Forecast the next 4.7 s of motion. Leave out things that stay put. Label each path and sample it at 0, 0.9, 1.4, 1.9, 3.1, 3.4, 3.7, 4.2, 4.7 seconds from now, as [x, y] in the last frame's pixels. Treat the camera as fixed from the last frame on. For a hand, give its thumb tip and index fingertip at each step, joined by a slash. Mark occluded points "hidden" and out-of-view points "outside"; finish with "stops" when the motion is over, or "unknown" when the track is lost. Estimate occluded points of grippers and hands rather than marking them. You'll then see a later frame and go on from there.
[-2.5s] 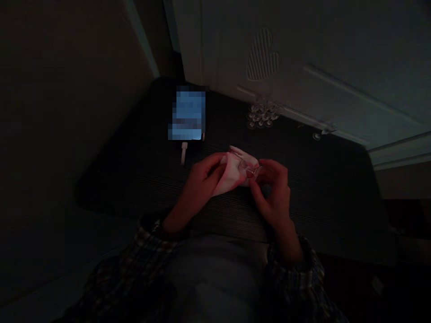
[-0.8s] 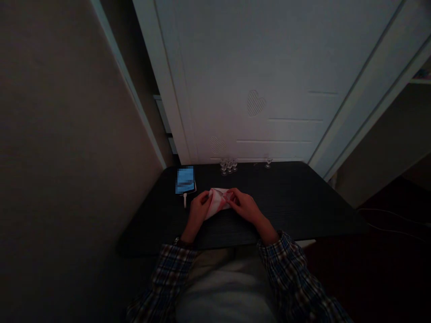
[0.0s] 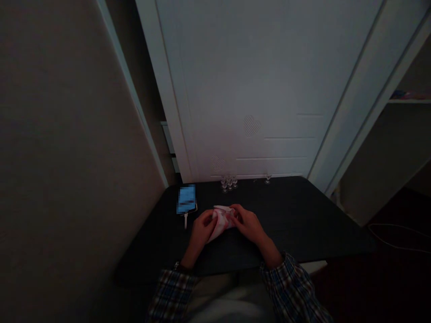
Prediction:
small clear stemmed glass: [230, 214] [230, 215] [228, 215] [230, 214] [229, 214] [227, 215] [222, 210] [219, 209] [225, 211]
left hand: [218, 217]/[219, 214] [218, 218]/[220, 214] [218, 217]/[219, 213] [218, 217]/[219, 213] [218, 217]/[219, 213] [217, 216]/[217, 211] [211, 214]/[212, 207] [211, 214]/[207, 204] [215, 210]/[221, 210]
right hand: [232, 218]/[230, 209] [232, 217]/[230, 209] [232, 218]/[230, 209] [231, 218]/[231, 209] [231, 219]/[230, 212] [228, 224]/[228, 218] [229, 212]/[227, 214] [227, 214]/[226, 221] [230, 214]/[228, 222]

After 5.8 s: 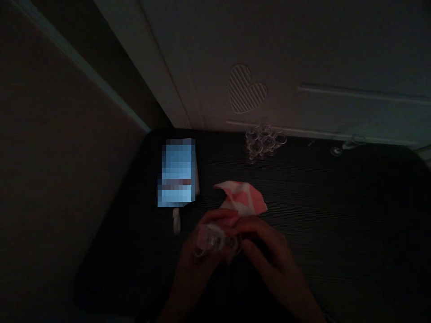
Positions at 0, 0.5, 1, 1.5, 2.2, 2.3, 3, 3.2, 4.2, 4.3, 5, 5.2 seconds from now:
pink and white cloth: [234, 209] [218, 273] [277, 259] [253, 262] [256, 270] [262, 272] [271, 285] [266, 291] [263, 278] [265, 279] [254, 275] [255, 276]
small clear stemmed glass: [215, 240] [213, 242] [236, 244] [240, 240] [236, 241] [241, 243] [255, 252] [254, 248] [240, 245] stops
left hand: [227, 244]/[226, 231] [232, 256]/[226, 233] [244, 255]/[246, 252] [248, 246]/[248, 231] [239, 254]/[232, 245] [242, 256]/[235, 246] [249, 264]/[249, 251] [251, 262]/[251, 245] [241, 256]/[237, 241] [241, 258]/[236, 243] [239, 255]/[233, 239] [242, 253]/[237, 239]
right hand: [244, 242]/[233, 231] [237, 269]/[229, 245] [301, 265]/[297, 253] [267, 261]/[259, 247] [283, 260]/[270, 243] [293, 261]/[280, 247] [286, 280]/[282, 278] [295, 283]/[283, 270] [286, 272]/[262, 257] [288, 275]/[261, 259] [258, 271]/[250, 249] [256, 268]/[250, 253]

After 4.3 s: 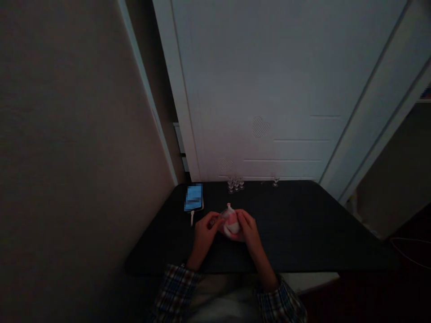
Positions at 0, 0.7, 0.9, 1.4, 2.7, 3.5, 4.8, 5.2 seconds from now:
left hand: [224, 220]/[222, 220] [223, 220]/[221, 219] [224, 222]/[223, 220] [226, 223]/[225, 214] [225, 220]/[227, 211] [227, 224]/[228, 213] stops
right hand: [239, 214]/[231, 217] [230, 221]/[227, 215] [229, 222]/[228, 218] [236, 216]/[234, 215] stops

